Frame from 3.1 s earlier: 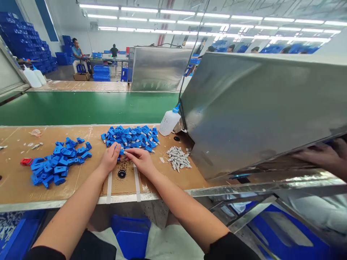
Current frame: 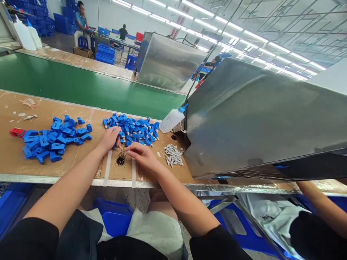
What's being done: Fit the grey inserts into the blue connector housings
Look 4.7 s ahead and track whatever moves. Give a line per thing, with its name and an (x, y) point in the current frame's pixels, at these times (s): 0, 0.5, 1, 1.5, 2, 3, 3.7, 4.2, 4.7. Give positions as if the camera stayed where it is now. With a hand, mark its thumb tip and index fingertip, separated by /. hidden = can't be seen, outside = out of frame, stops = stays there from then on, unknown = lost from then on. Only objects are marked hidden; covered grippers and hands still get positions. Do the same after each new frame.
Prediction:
handful of blue connector housings: (119, 135) hidden hidden hidden (109, 123) hidden hidden hidden hidden
blue connector housing: hidden (123, 138) (125, 138) (127, 137) (157, 121) hidden hidden hidden hidden
blue connector housing: hidden hidden hidden hidden hidden (115, 127) (117, 132) (123, 140) (126, 141)
grey insert: (125, 152) (128, 139) (128, 140) (129, 139) hidden hidden hidden hidden hidden
grey insert: hidden hidden hidden hidden hidden (126, 155) (128, 148) (127, 142) (128, 144)
left hand: (122, 127)/(121, 133) (123, 131)/(121, 140) (125, 132)/(121, 142) (127, 132)/(124, 142) (114, 128)/(110, 124) (119, 125)/(121, 122) (118, 134)/(119, 133) (121, 135)/(122, 135) (124, 137)/(126, 136)
right hand: (128, 152)/(125, 151) (130, 142)/(128, 141) (128, 142)/(128, 147) (130, 142)/(129, 147) (157, 122)/(157, 128) (129, 158)/(123, 157) (130, 148)/(127, 147) (128, 143)/(126, 142) (128, 147)/(128, 154)

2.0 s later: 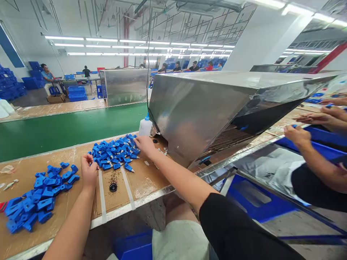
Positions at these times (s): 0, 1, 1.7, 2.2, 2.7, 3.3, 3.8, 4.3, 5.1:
handful of blue connector housings: hidden hidden hidden hidden hidden hidden (66, 168) (68, 177) (79, 163)
blue connector housing: hidden (97, 159) (101, 163) (109, 169) (112, 168) (113, 163) (134, 140) hidden hidden
grey insert: hidden (114, 182) (114, 175) (112, 169) (115, 171) (117, 163) hidden hidden hidden
grey insert: hidden hidden hidden hidden hidden hidden hidden (148, 164) (112, 185)
left hand: (96, 162)/(91, 159) (100, 157)/(102, 153) (103, 165)/(103, 163) (106, 164)/(106, 164) (109, 165)/(111, 163) (101, 162)/(97, 153) (85, 170)/(78, 168) (91, 179)/(91, 177) (71, 155)/(74, 153)
right hand: (133, 139)/(136, 143) (118, 184)/(113, 186) (116, 174)/(113, 174) (113, 170)/(112, 169) (115, 173)/(117, 180) (120, 164)/(120, 170) (134, 143)/(139, 145) (150, 165)/(150, 166) (115, 188)/(113, 190)

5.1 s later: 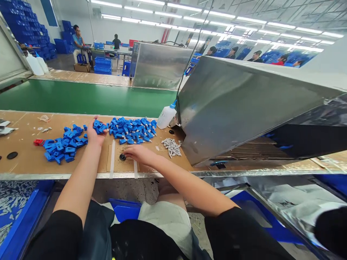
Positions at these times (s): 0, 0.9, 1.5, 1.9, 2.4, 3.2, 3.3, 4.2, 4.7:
handful of blue connector housings: (99, 127) (116, 133) (122, 135) (121, 142) (118, 143) (120, 134) (120, 133) (109, 128) (103, 130)
blue connector housing: hidden hidden (122, 134) (122, 137) (122, 140) (118, 146) (118, 145) hidden hidden
grey insert: (123, 153) (137, 136) (137, 135) (132, 137) (128, 139) (123, 146) (123, 145) hidden hidden
left hand: (95, 119)/(97, 118) (125, 131)/(120, 131) (124, 128)/(125, 138) (125, 128)/(120, 142) (124, 129)/(120, 142) (119, 122)/(120, 130) (119, 122)/(120, 130) (109, 123)/(107, 119) (102, 123)/(102, 121)
right hand: (125, 156)/(123, 157) (138, 134)/(137, 133) (139, 135)/(137, 134) (136, 136)/(134, 136) (129, 141)/(128, 142) (125, 147)/(124, 149) (125, 147)/(124, 149) (161, 140)/(161, 140) (162, 141)/(162, 141)

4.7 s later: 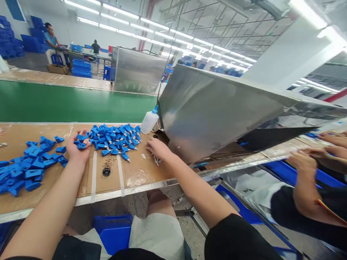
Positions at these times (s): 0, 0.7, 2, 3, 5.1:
handful of blue connector housings: (81, 142) (78, 145) (90, 140) (93, 141) (96, 137)
blue connector housing: hidden hidden (98, 152) (102, 154) (122, 134)
grey insert: (147, 147) (112, 165) (101, 157) (105, 155) hidden
left hand: (79, 133)/(79, 132) (75, 137)/(73, 136) (97, 137)/(93, 137) (99, 137)/(94, 138) (101, 136)/(100, 131)
right hand: (147, 148)/(148, 147) (112, 166)/(112, 166) (106, 159)/(101, 158) (108, 161)/(100, 157) (121, 135)/(121, 139)

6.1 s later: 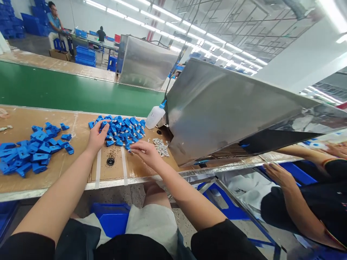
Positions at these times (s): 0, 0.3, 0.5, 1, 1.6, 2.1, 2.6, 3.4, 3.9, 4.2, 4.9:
handful of blue connector housings: (103, 126) (105, 133) hidden hidden hidden hidden (111, 134) (101, 129) hidden hidden hidden
blue connector housing: hidden hidden (107, 136) (114, 141) (117, 141) (117, 142) (121, 136) hidden hidden hidden hidden
blue connector housing: hidden hidden hidden hidden hidden hidden hidden hidden (111, 134) (111, 134) (118, 142)
grey insert: (130, 149) (113, 159) (110, 162) (119, 141) (120, 142) (119, 143) (127, 139) hidden hidden hidden hidden
grey insert: hidden hidden hidden hidden hidden hidden hidden (146, 136) (112, 161) (111, 160) (125, 142)
left hand: (110, 124)/(109, 123) (105, 124)/(108, 132) (107, 126)/(108, 140) (112, 132)/(110, 146) (118, 134)/(110, 144) (119, 136)/(111, 146) (112, 128)/(116, 132) (103, 128)/(105, 130) (117, 135)/(116, 132) (117, 135)/(115, 132) (122, 145)/(119, 141)
right hand: (132, 150)/(130, 150) (115, 161)/(111, 161) (114, 163)/(110, 165) (121, 141)/(120, 141) (121, 145)/(120, 146) (122, 146)/(119, 148) (130, 140)/(127, 141) (145, 139)/(146, 140) (118, 162)/(112, 163) (117, 160)/(112, 161) (127, 144)/(124, 143)

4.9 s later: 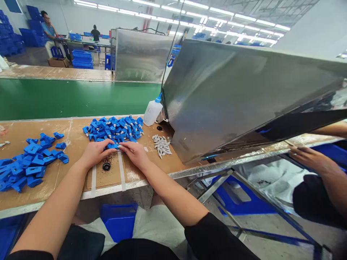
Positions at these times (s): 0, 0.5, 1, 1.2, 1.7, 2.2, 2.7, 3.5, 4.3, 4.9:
handful of blue connector housings: hidden hidden hidden hidden hidden (73, 160) (73, 159) (49, 153) (63, 137) (85, 145)
blue connector housing: (112, 147) (115, 149) (114, 147) (117, 138) (127, 143) (126, 145) hidden hidden hidden hidden
grey insert: (119, 146) (121, 148) (120, 147) (125, 138) hidden hidden hidden hidden hidden hidden
grey insert: hidden hidden hidden hidden hidden hidden (162, 151) (119, 149) (112, 156) (105, 166)
left hand: (115, 149)/(114, 145) (117, 152)/(116, 148) (116, 151)/(114, 146) (118, 140)/(114, 135) (73, 134)/(58, 130) (82, 160)/(79, 154) (80, 161)/(76, 154) (43, 138)/(50, 142) (55, 123)/(63, 127) (89, 133)/(94, 131)
right hand: (121, 148)/(118, 146) (123, 152)/(121, 152) (122, 151)/(119, 150) (126, 140)/(123, 136) (130, 141)/(125, 138) (127, 142)/(123, 140) (160, 153)/(160, 152) (120, 153)/(118, 150) (112, 158)/(110, 157) (109, 166)/(106, 167)

